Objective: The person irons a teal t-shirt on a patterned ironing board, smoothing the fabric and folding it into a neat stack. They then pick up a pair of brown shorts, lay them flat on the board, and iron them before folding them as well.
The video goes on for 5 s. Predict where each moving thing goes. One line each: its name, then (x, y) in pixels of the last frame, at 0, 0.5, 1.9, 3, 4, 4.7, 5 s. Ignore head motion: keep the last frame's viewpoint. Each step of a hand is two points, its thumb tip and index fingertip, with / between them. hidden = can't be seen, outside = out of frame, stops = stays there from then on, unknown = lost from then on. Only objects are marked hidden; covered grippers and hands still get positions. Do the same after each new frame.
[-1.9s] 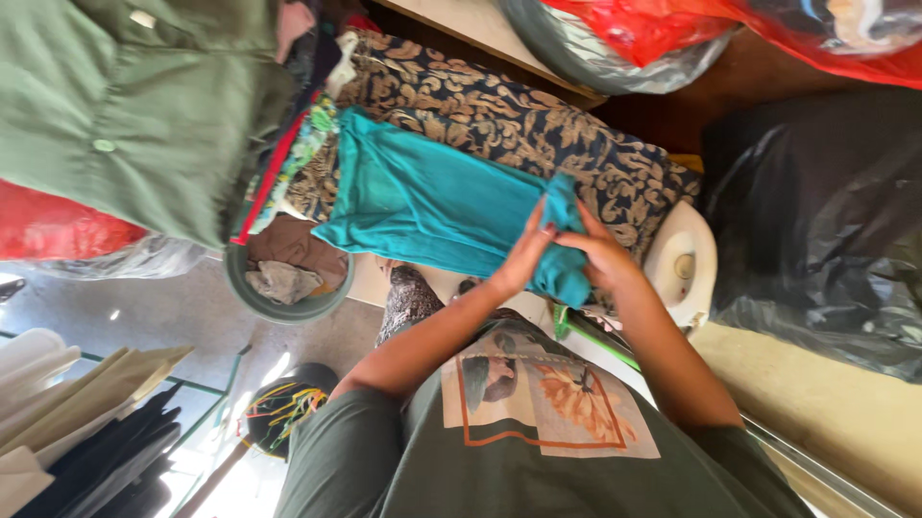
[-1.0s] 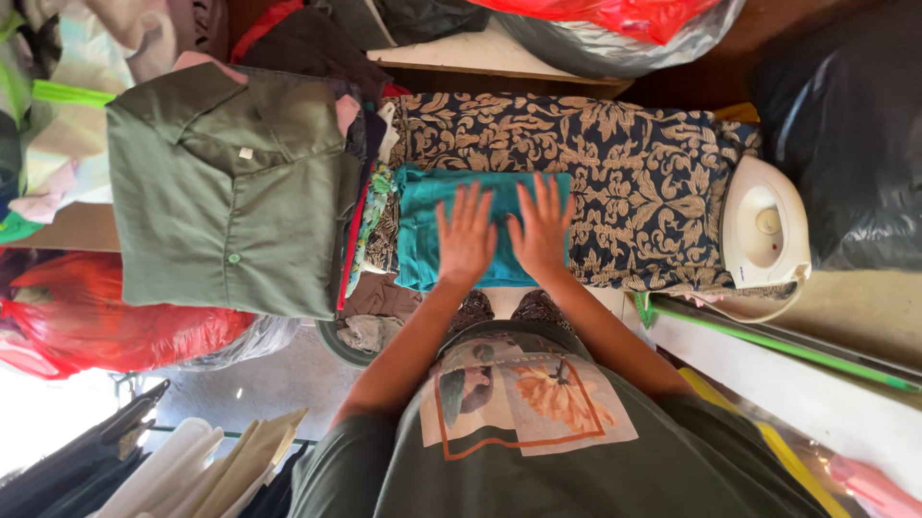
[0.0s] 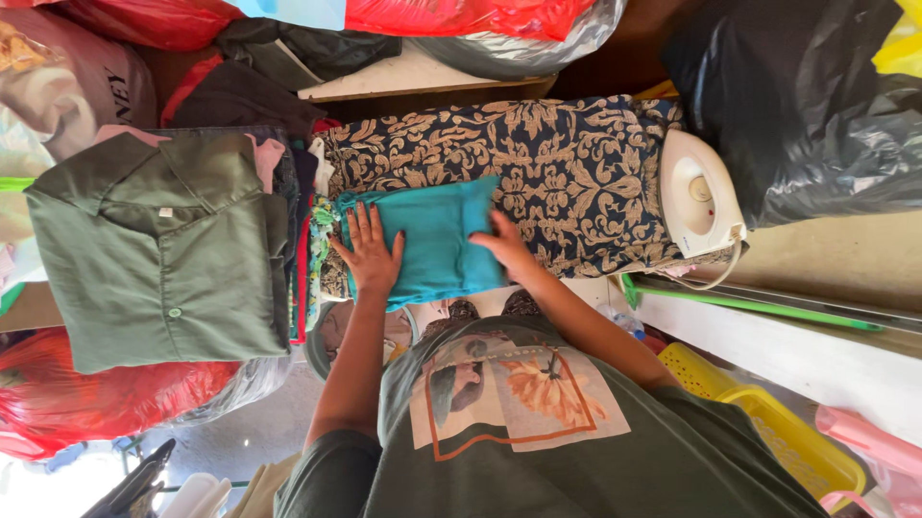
teal t-shirt: (424, 240) (596, 226) (584, 222) stops
white clothes iron: (700, 194) (700, 194) (542, 196) (647, 185) (553, 184) (579, 230) (609, 227)
left hand: (400, 233)/(370, 205) (502, 222)/(475, 193) (488, 244)/(469, 223) (507, 196)/(476, 175) (469, 177)/(465, 172) (481, 199)/(471, 183) (516, 201)/(492, 179)
right hand: (469, 239)/(475, 213) (636, 226)/(645, 191) (542, 196)/(519, 173) (649, 179)/(641, 149) (550, 179)/(530, 154) (568, 251)/(539, 231) (595, 237)/(570, 217)

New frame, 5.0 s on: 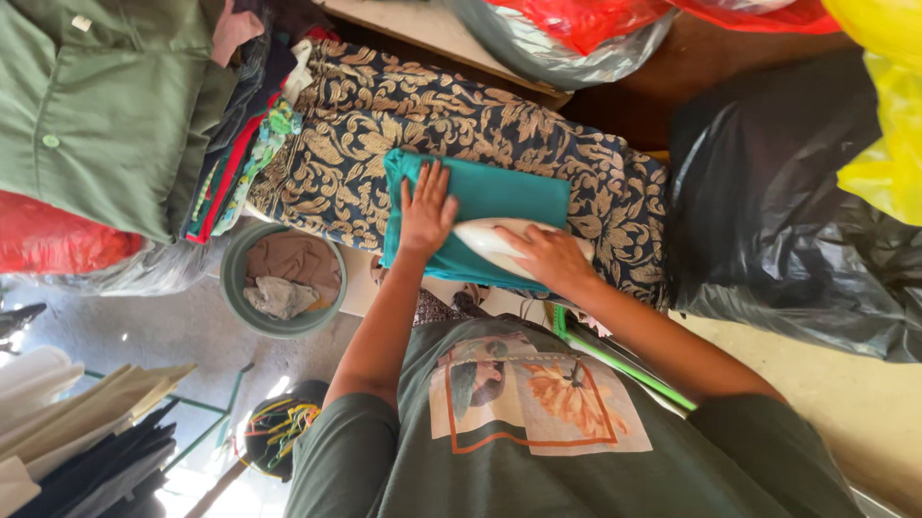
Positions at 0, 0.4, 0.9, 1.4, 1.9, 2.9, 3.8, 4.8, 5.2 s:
teal t-shirt: (483, 206) (483, 206) (483, 206) (462, 214) (421, 107) (368, 173) stops
white clothes iron: (521, 248) (629, 247) (638, 256) (638, 256) (638, 256) (634, 259) (419, 137) (419, 125) (399, 209)
left hand: (457, 194)/(444, 164) (463, 202)/(444, 164) (426, 227)/(408, 196) (401, 242)/(383, 215) (351, 206)/(354, 192) (370, 231)/(361, 203) (323, 204)/(315, 206) (331, 205)/(319, 214) (331, 212)/(325, 215)
right hand: (514, 258)/(498, 229) (624, 233)/(642, 202) (547, 228)/(566, 210) (529, 208)/(539, 182) (475, 143)/(462, 71) (577, 241)/(599, 220) (403, 125)/(411, 97) (407, 107)/(413, 75) (380, 206)/(379, 177)

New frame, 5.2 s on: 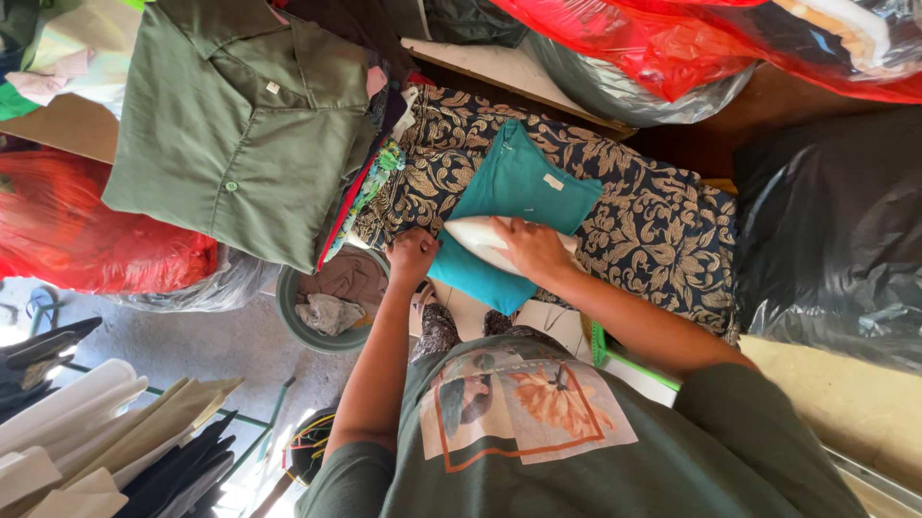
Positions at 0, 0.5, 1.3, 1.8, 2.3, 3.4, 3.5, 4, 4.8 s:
teal t-shirt: (511, 209) (511, 209) (544, 229) (545, 237) (425, 161) (200, 181) (189, 180) (196, 188) (196, 188)
white clothes iron: (509, 245) (645, 244) (701, 273) stops
left hand: (437, 244)/(431, 246) (439, 241)/(429, 244) (455, 263)/(438, 263) (464, 259)/(468, 250) (262, 89)/(327, 83) (109, 261)/(103, 227) (102, 275)/(89, 240) (177, 224)/(127, 180) (235, 192)/(194, 154)
right hand: (495, 243)/(495, 215) (640, 237)/(657, 216) (577, 258)/(572, 257) (570, 255)/(560, 248) (536, 132)/(509, 108) (315, 190)/(351, 109) (320, 183)/(357, 92) (242, 163)/(230, 93) (215, 166)/(189, 111)

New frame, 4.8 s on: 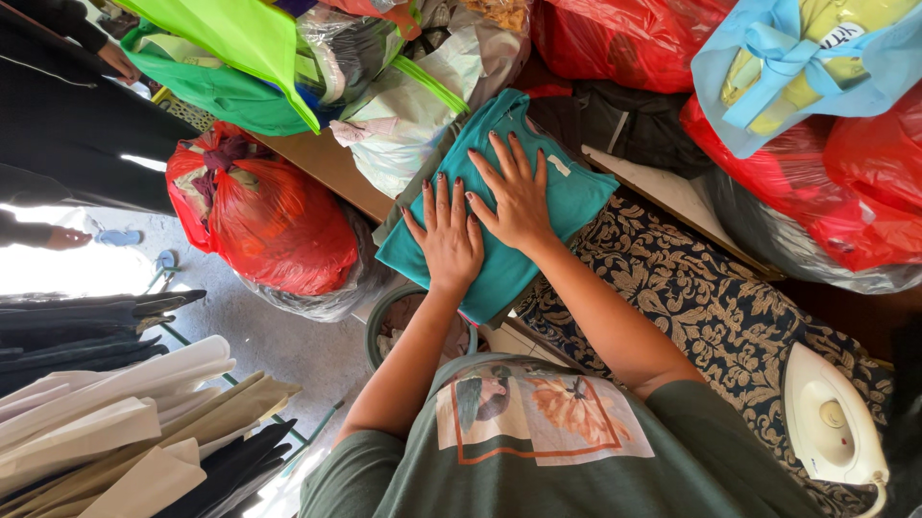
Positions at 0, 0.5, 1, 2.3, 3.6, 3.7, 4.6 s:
left hand: (471, 215)/(457, 180) (453, 118)/(460, 103) (464, 114)/(459, 109) (472, 180)/(445, 152) (587, 339)/(581, 299) (594, 343)/(585, 305) (505, 300)/(490, 282)
right hand: (469, 193)/(472, 152) (466, 186)/(476, 141) (470, 164)/(479, 129) (478, 149)/(483, 115) (603, 317)/(627, 282) (608, 328)/(625, 295) (586, 184)/(578, 171)

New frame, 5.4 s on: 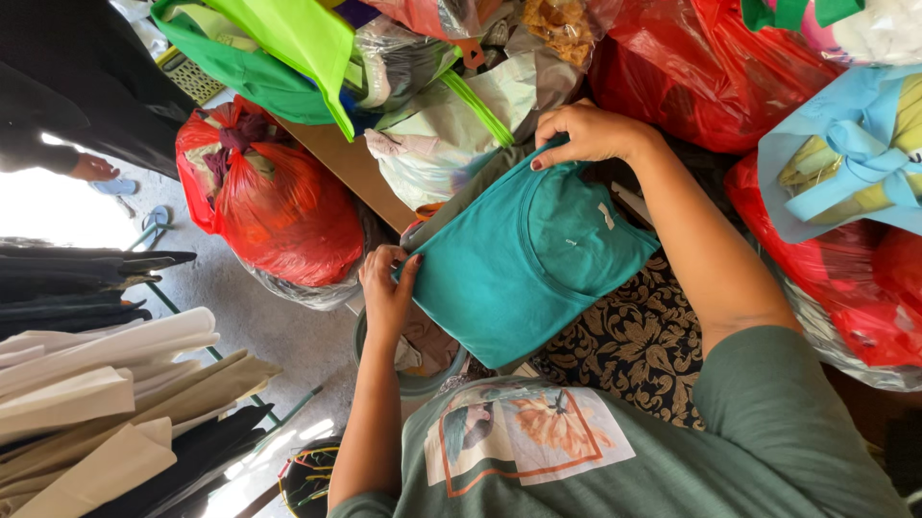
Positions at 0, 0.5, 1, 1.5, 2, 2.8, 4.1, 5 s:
teal t-shirt: (521, 252) (509, 252) outside stops
brown shorts: (429, 342) (429, 342) (429, 342) (429, 342) (429, 342) (429, 342) outside outside
left hand: (422, 258)/(407, 260) (396, 249)/(384, 249) (514, 275)/(469, 231) (519, 304)/(479, 269) (520, 381)/(488, 355) (484, 442)/(456, 423) (426, 515)/(419, 489) (476, 511)/(516, 514)
right hand: (533, 171)/(543, 157) (513, 127)/(520, 114) (484, 226)/(484, 176) (519, 282)/(524, 235) (551, 385)/(559, 355) (490, 425)/(474, 403) outside outside

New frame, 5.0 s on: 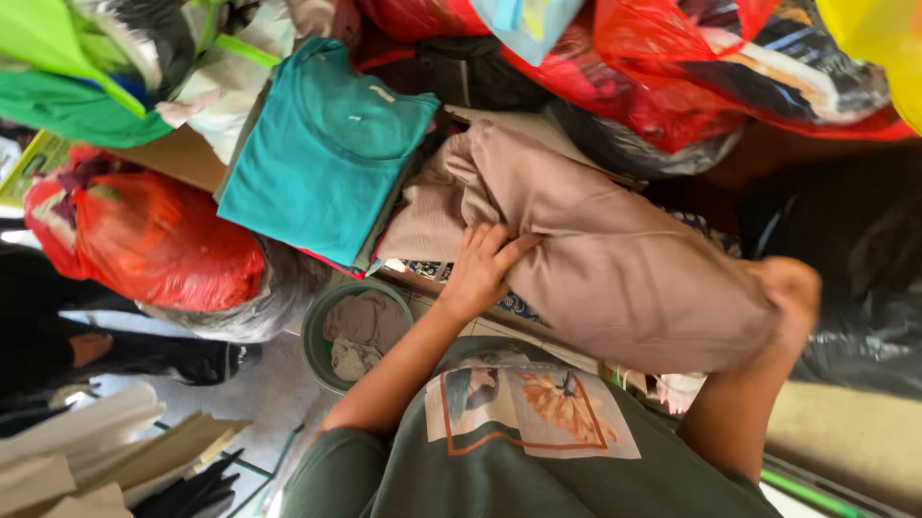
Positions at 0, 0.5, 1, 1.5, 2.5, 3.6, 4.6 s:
brown shorts: (591, 252) (544, 186) (523, 187) (495, 191) (586, 95) (566, 168) (552, 174)
left hand: (503, 271)/(533, 236) (494, 249)/(493, 228) (479, 211)/(475, 197) (472, 191)/(461, 167) (444, 47)/(439, 13) (440, 132)/(451, 129) (475, 170)/(463, 147)
right hand: (729, 279)/(733, 286) (585, 192)/(600, 169) (542, 156)/(534, 145) (504, 183)/(507, 155) (785, 102)/(762, 102) (541, 254)/(531, 254) (592, 119)/(584, 101)

